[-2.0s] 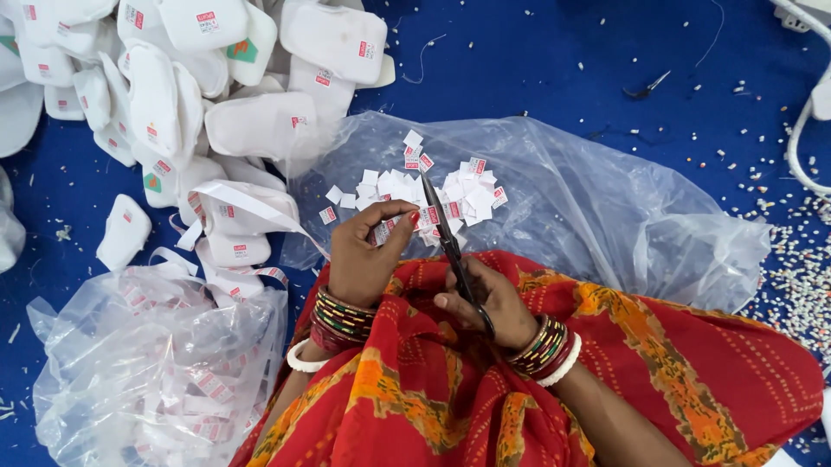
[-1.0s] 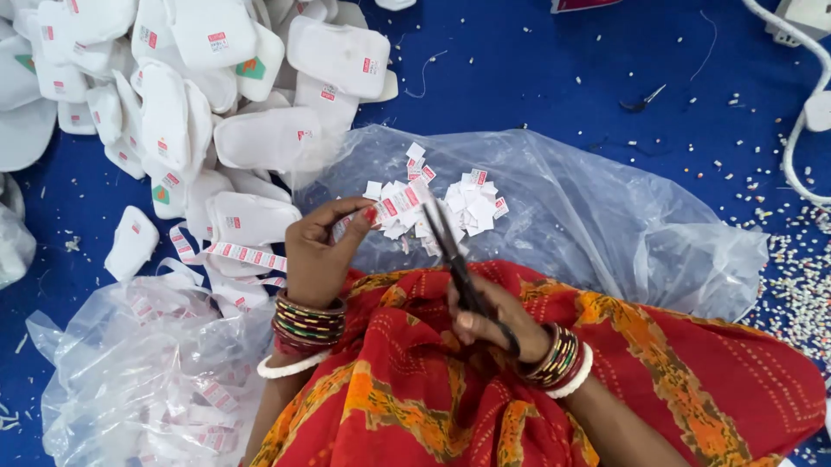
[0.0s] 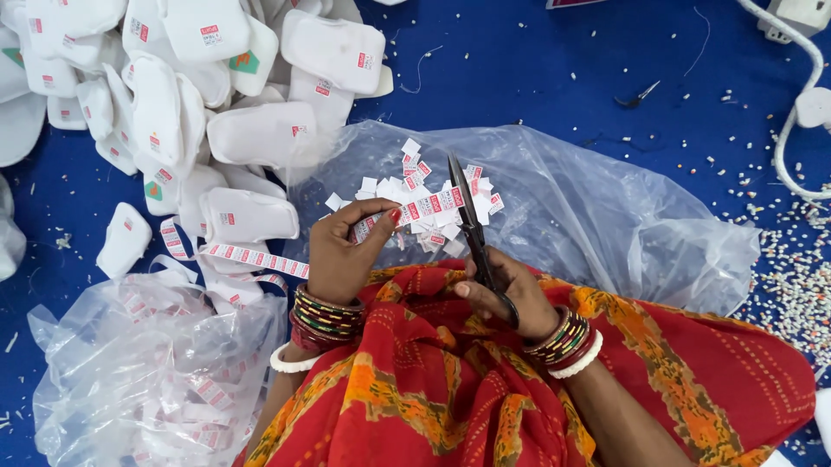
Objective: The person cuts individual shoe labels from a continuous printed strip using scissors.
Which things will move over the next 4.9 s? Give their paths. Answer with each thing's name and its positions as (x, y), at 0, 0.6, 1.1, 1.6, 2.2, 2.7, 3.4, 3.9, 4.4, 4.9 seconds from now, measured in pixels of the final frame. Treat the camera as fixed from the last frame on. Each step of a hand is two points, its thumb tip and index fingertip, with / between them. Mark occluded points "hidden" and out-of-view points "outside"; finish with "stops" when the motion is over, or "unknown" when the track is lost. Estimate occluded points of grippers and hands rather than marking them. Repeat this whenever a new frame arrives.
black scissors: (475, 237) (461, 248) (463, 246) (452, 261) (449, 250) (546, 195) (463, 244) (464, 242) (450, 256) (454, 254)
white label strip with red print: (396, 215) (393, 219) (394, 220) (387, 220) (389, 230) (417, 246) (385, 224) (388, 226) (382, 231) (385, 238)
left hand: (392, 218)/(396, 208) (393, 220)/(397, 208) (399, 221)/(403, 209) (396, 217)/(398, 205) (408, 223)/(411, 211) (415, 245)/(420, 234) (385, 224)/(389, 212) (390, 226)/(394, 214) (395, 225)/(397, 215) (403, 232)/(406, 221)
right hand: (459, 286)/(468, 277) (451, 293)/(452, 282) (451, 292)/(455, 282) (446, 311)/(448, 298) (439, 304)/(448, 291) (500, 247)/(515, 226) (456, 291)/(456, 276) (450, 291)/(459, 279) (444, 306)/(447, 292) (442, 300)/(448, 289)

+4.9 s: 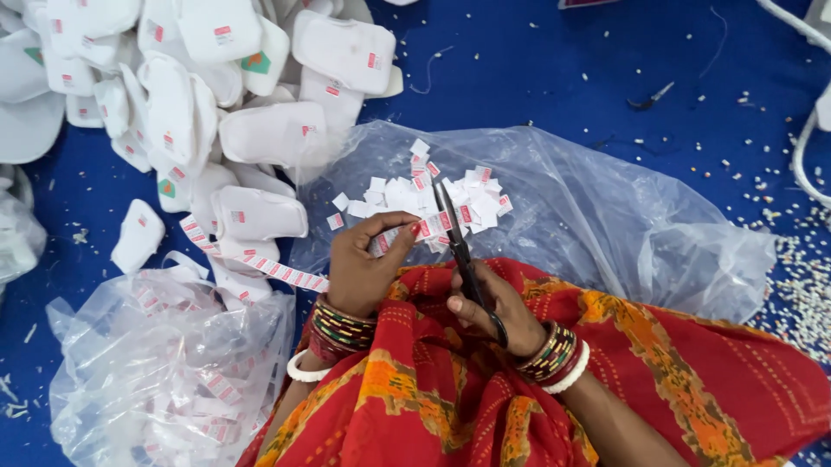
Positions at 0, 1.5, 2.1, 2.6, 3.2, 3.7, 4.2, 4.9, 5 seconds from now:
black scissors: (462, 254) (469, 258) (473, 247) (534, 244) (557, 194) (517, 177) (572, 190) (628, 137) (627, 148)
white label strip with red print: (393, 237) (377, 224) (390, 232) (355, 274) (468, 242) (418, 235) (450, 247) (366, 263) (366, 262)
left hand: (411, 231)/(415, 220) (381, 223)/(387, 214) (401, 230)/(404, 221) (459, 268)/(464, 260) (445, 240)/(450, 233) (409, 238)/(412, 228) (442, 249)/(444, 239) (462, 253)/(466, 241) (459, 246)/(464, 235)
right hand: (450, 300)/(455, 289) (463, 305)/(460, 288) (462, 293)/(465, 279) (520, 284)/(522, 271) (531, 238)/(539, 219) (490, 225)/(497, 200) (532, 237)/(542, 213) (525, 201)/(530, 183) (534, 210)/(536, 191)

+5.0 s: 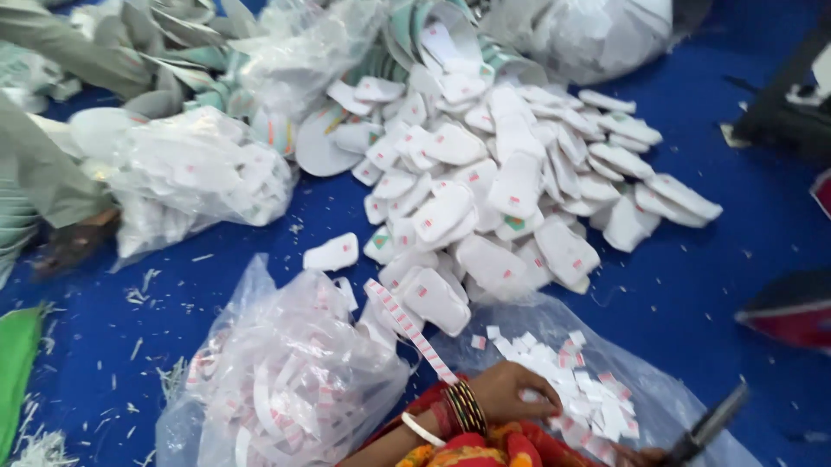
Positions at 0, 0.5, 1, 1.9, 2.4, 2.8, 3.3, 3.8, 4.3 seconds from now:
black scissors: (699, 435) (570, 444) (572, 418) (576, 420) (555, 428) (557, 419) (619, 425) (631, 435) (679, 441)
white label strip with red print: (439, 368) (502, 330) (510, 352) (512, 360) (506, 356) (508, 364) (538, 419) (491, 385) (549, 410)
left hand: (549, 411)/(553, 406) (506, 332)/(510, 328) (519, 355)/(522, 354) (522, 363)/(524, 361) (518, 360)/(520, 356) (522, 370)/(526, 366) (549, 431)/(553, 422) (581, 458)/(592, 424) (560, 410)/(561, 403)
right hand: (589, 429)/(600, 414) outside/(552, 465) (549, 450)/(548, 436) (548, 449)/(552, 443) (534, 462)/(537, 451) (533, 449)/(538, 443) (572, 447)/(585, 431) (580, 463)/(594, 445) (615, 455)/(635, 440)

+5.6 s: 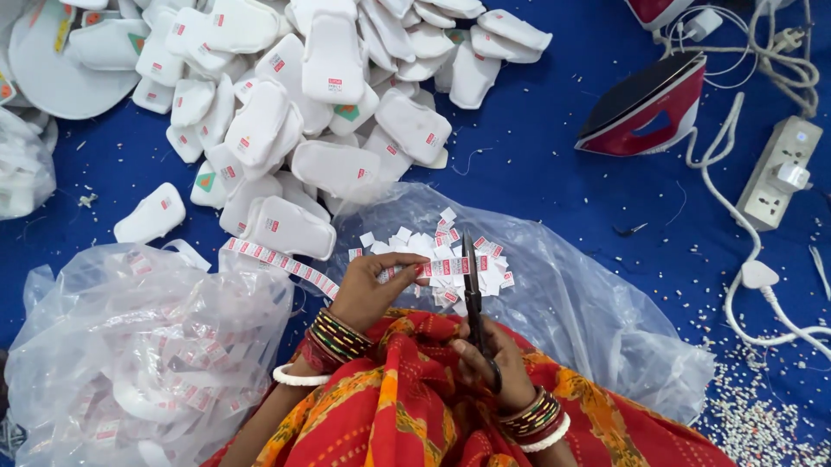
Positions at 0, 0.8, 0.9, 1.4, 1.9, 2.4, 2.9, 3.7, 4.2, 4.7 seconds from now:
black scissors: (474, 302) (465, 306) (465, 306) (464, 307) (515, 298) (467, 305) (468, 303) (457, 304) (529, 288) (456, 336)
white label strip with red print: (410, 271) (413, 276) (413, 277) (416, 281) (412, 269) (402, 271) (406, 275) (407, 275) (429, 302) (406, 257)
left hand: (417, 271)/(426, 263) (427, 277)/(436, 267) (428, 278)/(436, 268) (428, 285)/(434, 276) (408, 270)/(411, 262) (406, 272)/(408, 263) (410, 274)/(413, 266) (421, 275)/(423, 267) (430, 301)/(434, 293) (401, 259)/(404, 250)
right hand: (457, 342)/(461, 334) (452, 342)/(450, 330) (451, 342)/(450, 330) (447, 344)/(454, 334) (486, 329)/(493, 314) (453, 342)/(451, 332) (449, 343)/(456, 334) (440, 343)/(446, 333) (488, 318)/(499, 302) (453, 378)/(450, 359)

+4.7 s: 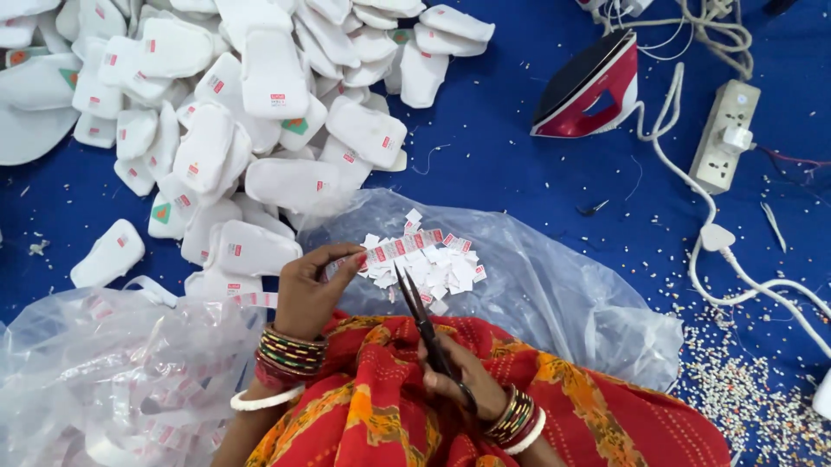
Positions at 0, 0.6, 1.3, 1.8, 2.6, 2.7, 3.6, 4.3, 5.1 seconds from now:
black scissors: (426, 331) (443, 298) (444, 296) (435, 301) (429, 306) (431, 303) (481, 281) (441, 305) (444, 301)
white label strip with red print: (364, 258) (374, 274) (369, 274) (371, 276) (377, 279) (377, 279) (414, 314) (362, 265) (366, 271)
left hand: (359, 261)/(362, 252) (374, 274)/(378, 265) (371, 274)/(375, 265) (381, 275)/(384, 265) (392, 275)/(395, 266) (395, 275)/(397, 266) (421, 312)/(424, 302) (364, 267)/(368, 259) (372, 273)/(374, 263)
right hand: (426, 374)/(423, 355) (436, 337)/(430, 325) (429, 341)/(434, 329) (424, 342)/(424, 330) (419, 348)/(421, 334) (419, 344)/(421, 331) (450, 315)/(459, 299) (431, 347)/(427, 334) (429, 345)/(432, 335)

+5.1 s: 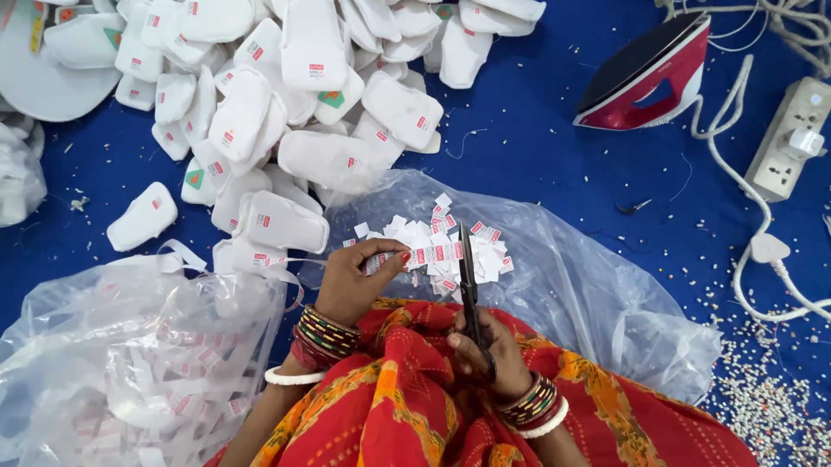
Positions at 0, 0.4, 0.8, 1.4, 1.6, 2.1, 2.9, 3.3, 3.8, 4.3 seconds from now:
black scissors: (470, 296) (457, 301) (461, 296) (462, 295) (461, 300) (543, 263) (472, 291) (471, 288) (459, 297) (460, 293)
white label strip with red print: (395, 259) (395, 262) (404, 268) (403, 269) (403, 269) (431, 283) (403, 258) (404, 260) (406, 265) (409, 268)
left hand: (401, 261)/(404, 252) (407, 262)/(409, 253) (416, 269)/(418, 261) (416, 269)/(418, 261) (415, 269)/(417, 260) (429, 287)/(432, 278) (410, 260)/(418, 249) (411, 262)/(418, 252) (419, 267)/(422, 255) (423, 269)/(429, 257)
right hand: (452, 338)/(456, 329) (444, 343)/(444, 332) (446, 336)/(445, 324) (446, 339)/(449, 329) (443, 343)/(449, 334) (494, 304)/(508, 286) (462, 332)/(456, 323) (453, 334)/(459, 325) (445, 337)/(447, 329) (444, 336)/(448, 327)

